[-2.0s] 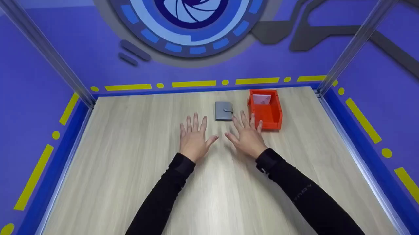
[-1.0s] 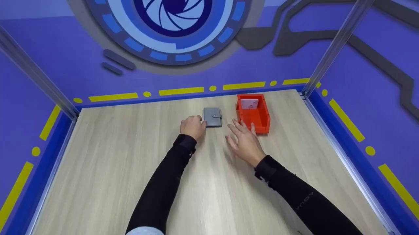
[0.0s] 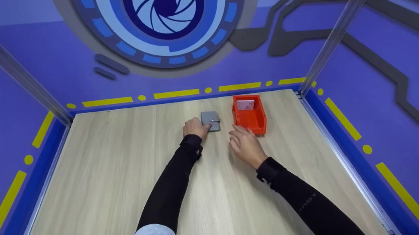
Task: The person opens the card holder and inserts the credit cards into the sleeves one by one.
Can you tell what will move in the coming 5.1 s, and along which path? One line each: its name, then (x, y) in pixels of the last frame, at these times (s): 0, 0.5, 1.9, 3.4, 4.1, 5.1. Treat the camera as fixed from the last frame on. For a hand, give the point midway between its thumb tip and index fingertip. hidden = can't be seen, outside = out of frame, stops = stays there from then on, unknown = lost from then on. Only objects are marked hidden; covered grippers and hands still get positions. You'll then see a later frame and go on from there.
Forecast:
gray card holder: (210, 121) (210, 121) (203, 132) (203, 132) (207, 134) (211, 140)
left hand: (208, 129) (210, 127) (208, 141) (202, 140) (202, 138) (207, 144)
right hand: (233, 138) (234, 137) (212, 136) (218, 134) (217, 136) (219, 138)

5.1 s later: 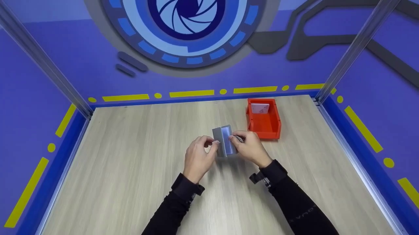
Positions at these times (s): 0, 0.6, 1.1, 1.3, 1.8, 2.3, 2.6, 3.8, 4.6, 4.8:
gray card holder: (224, 141) (225, 144) (226, 144) (228, 143) (228, 145) (224, 146) (223, 145) (221, 156) stops
left hand: (219, 145) (218, 146) (217, 146) (219, 146) (211, 145) (210, 144) (211, 145) (209, 155) (207, 159) (207, 159)
right hand: (231, 140) (233, 144) (234, 145) (236, 144) (239, 144) (238, 144) (238, 143) (237, 153) (234, 152) (232, 150)

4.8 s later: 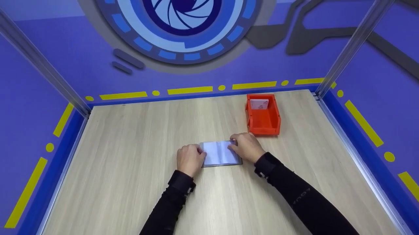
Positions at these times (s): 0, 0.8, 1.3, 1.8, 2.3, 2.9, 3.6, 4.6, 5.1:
right hand: (232, 147) (233, 146) (230, 144) (221, 143) (213, 146) (219, 146) (262, 107) (269, 100) (271, 98)

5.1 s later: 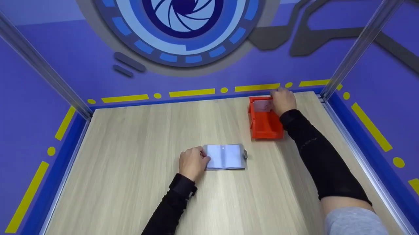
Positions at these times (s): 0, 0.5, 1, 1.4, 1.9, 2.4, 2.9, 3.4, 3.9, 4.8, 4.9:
pale pink credit card: (263, 106) (263, 104) (270, 97) (243, 111) (229, 152) (230, 152) (227, 153) (225, 154) (223, 153) (220, 153) (220, 154)
right hand: (275, 101) (274, 101) (277, 104) (252, 124) (242, 159) (243, 160) (240, 162) (238, 162) (236, 161) (233, 161) (232, 162)

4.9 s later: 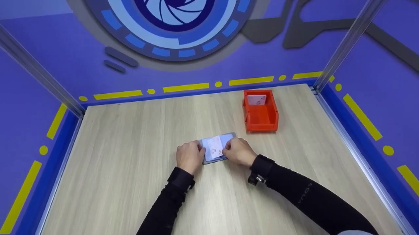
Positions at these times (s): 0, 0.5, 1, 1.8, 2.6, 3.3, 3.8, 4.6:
right hand: (228, 155) (223, 158) (221, 155) (232, 144) (231, 143) (232, 142) (220, 139) (210, 145)

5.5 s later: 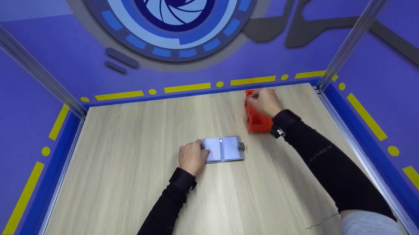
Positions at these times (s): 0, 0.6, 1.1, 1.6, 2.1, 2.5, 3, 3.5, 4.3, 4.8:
pale pink credit card: (259, 100) (259, 100) (258, 100) (259, 98) (259, 96) (260, 95) (235, 111) (226, 138) (230, 143) (228, 144)
right hand: (250, 104) (270, 98) (270, 93) (269, 94) (269, 94) (271, 94) (246, 114) (236, 140) (243, 147) (241, 148)

